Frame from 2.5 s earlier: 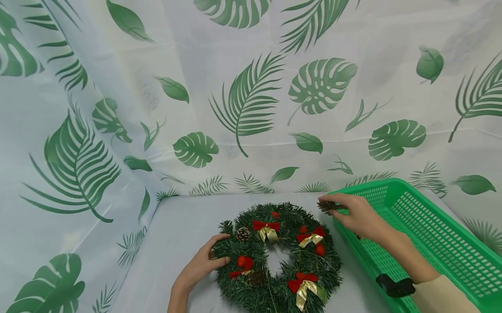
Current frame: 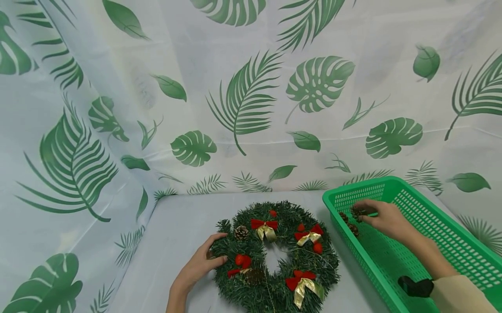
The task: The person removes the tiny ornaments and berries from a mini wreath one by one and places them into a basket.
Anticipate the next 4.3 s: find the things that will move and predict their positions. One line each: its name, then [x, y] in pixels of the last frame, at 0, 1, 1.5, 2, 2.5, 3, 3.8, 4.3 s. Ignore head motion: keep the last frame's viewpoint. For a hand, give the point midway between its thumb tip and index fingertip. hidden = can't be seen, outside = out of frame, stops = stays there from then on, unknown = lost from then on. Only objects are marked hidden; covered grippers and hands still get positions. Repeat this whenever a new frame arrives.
small brown pine cone: [359, 212] [358, 217] [361, 218] [361, 220] [360, 221] stops

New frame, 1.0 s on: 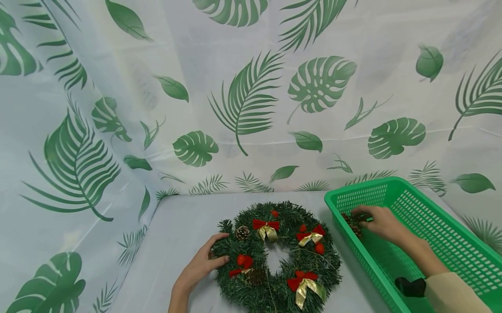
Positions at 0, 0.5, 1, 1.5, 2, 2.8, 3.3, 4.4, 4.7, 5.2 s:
right hand: [362, 218] [366, 220] [366, 222] [366, 223] [369, 221] [365, 213] [360, 211] [332, 210] [326, 211] [316, 212]

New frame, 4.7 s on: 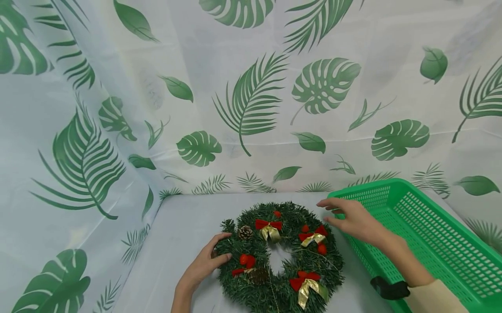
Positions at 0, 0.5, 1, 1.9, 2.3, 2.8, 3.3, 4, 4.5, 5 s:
right hand: [328, 212] [319, 213] [310, 215] [298, 218] [291, 219] [285, 219] [276, 220] [264, 222] [258, 225] [256, 229]

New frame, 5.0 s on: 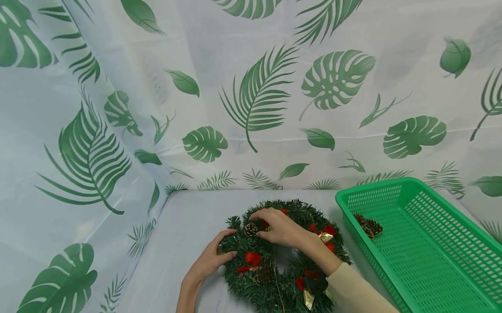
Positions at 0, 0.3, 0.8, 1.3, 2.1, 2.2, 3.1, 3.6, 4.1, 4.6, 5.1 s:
small brown pine cone: [251, 230] [251, 230] [252, 229] [252, 229] [253, 229] [253, 229] [261, 224] [269, 221] [276, 218] [286, 214] [296, 212]
right hand: [262, 227] [260, 228] [260, 229] [259, 231] [260, 231] [259, 231] [265, 226] [272, 223] [279, 220] [287, 217] [296, 214]

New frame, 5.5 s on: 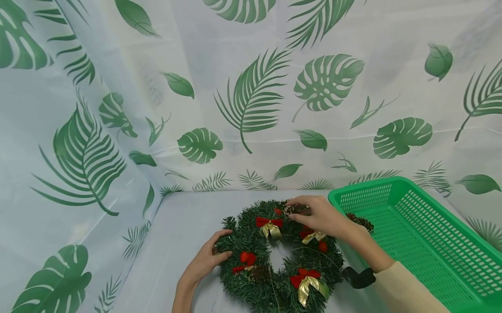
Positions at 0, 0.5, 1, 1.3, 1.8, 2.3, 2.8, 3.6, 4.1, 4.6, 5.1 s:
small brown pine cone: [296, 210] [302, 207] [309, 205] [315, 206] [320, 206] [334, 205] [349, 203] [364, 206] [364, 207] [361, 211] [359, 214]
right hand: [296, 211] [305, 208] [313, 205] [318, 203] [325, 203] [340, 200] [355, 200] [369, 203] [370, 205] [368, 208] [369, 209]

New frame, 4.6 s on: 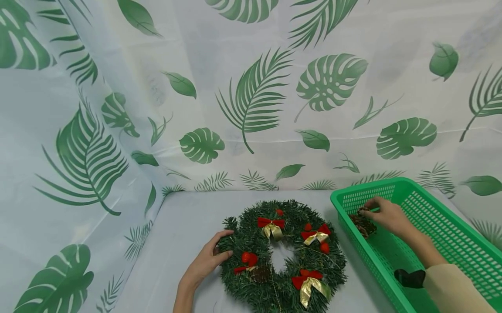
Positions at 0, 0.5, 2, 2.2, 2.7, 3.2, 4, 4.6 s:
right hand: [371, 209] [372, 210] [364, 205] [362, 206] [353, 209] [337, 217] [312, 233] [285, 247]

